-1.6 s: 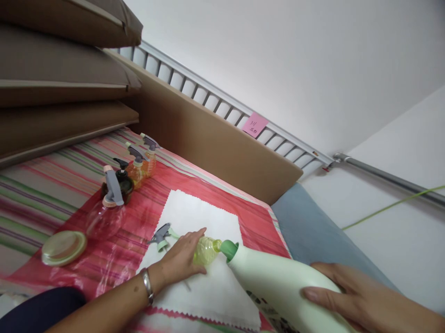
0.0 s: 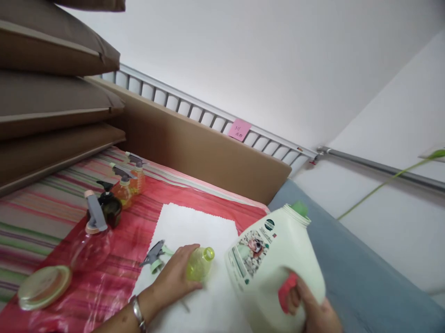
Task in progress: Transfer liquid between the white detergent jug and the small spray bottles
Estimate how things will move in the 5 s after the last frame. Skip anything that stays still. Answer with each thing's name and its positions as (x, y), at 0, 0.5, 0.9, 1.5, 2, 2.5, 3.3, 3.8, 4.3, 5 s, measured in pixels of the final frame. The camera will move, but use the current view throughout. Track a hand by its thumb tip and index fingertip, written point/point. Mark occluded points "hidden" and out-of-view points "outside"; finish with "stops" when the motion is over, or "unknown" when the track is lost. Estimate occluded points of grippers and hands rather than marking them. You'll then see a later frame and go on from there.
white detergent jug: (277, 268) (259, 263) (240, 260) stops
yellow-green spray bottle: (200, 265) (186, 241) (165, 219) (166, 220) (184, 244) (194, 260) stops
grey and green spray head: (156, 254) (156, 254) (156, 254) (211, 234) (281, 209) (249, 215) (259, 219) (255, 220) (212, 241) (215, 243)
left hand: (197, 286)/(199, 247) (190, 256)/(188, 223) (171, 231)/(162, 202) (169, 234)/(162, 207) (185, 263)/(181, 229) (194, 288)/(191, 245) (193, 286)/(191, 245) (195, 288)/(192, 246) stops
right hand: (297, 279)/(301, 301) (255, 277)/(257, 294) unknown

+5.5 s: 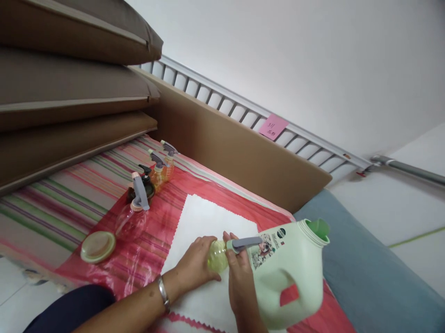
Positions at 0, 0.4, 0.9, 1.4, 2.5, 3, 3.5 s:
right hand: (232, 248)/(232, 235) (226, 251)/(228, 239) (247, 251)/(242, 234) (256, 239)/(236, 231) (256, 241)/(238, 221) (244, 252)/(233, 245) (246, 252)/(229, 232)

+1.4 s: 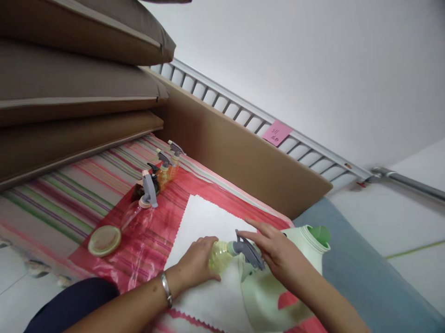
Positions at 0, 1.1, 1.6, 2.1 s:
grey and green spray head: (246, 251) (240, 243) (240, 249) (240, 247)
right hand: (258, 241)/(238, 233) (257, 243)/(240, 223) (245, 253)/(235, 246) (247, 253)/(232, 234)

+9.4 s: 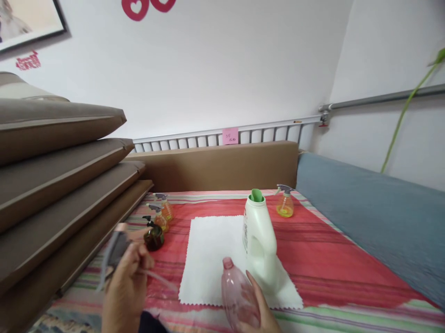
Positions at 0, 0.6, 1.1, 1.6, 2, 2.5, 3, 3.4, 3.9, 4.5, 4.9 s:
white detergent jug: (261, 240) (261, 240) (261, 240) (259, 242) (267, 256) (267, 276) (269, 270) (266, 267) (270, 263) (268, 260) (266, 258)
pink spray bottle: (238, 296) (220, 268) stops
grey and pink spray head: (117, 253) (204, 251) (203, 251) (203, 251) (201, 252) (202, 254) stops
left hand: (144, 247)/(139, 236) (216, 252)/(212, 243) (217, 254)/(208, 238) (216, 257)/(209, 241) (216, 259)/(209, 243) (216, 261)/(214, 252) (218, 262)/(213, 251) stops

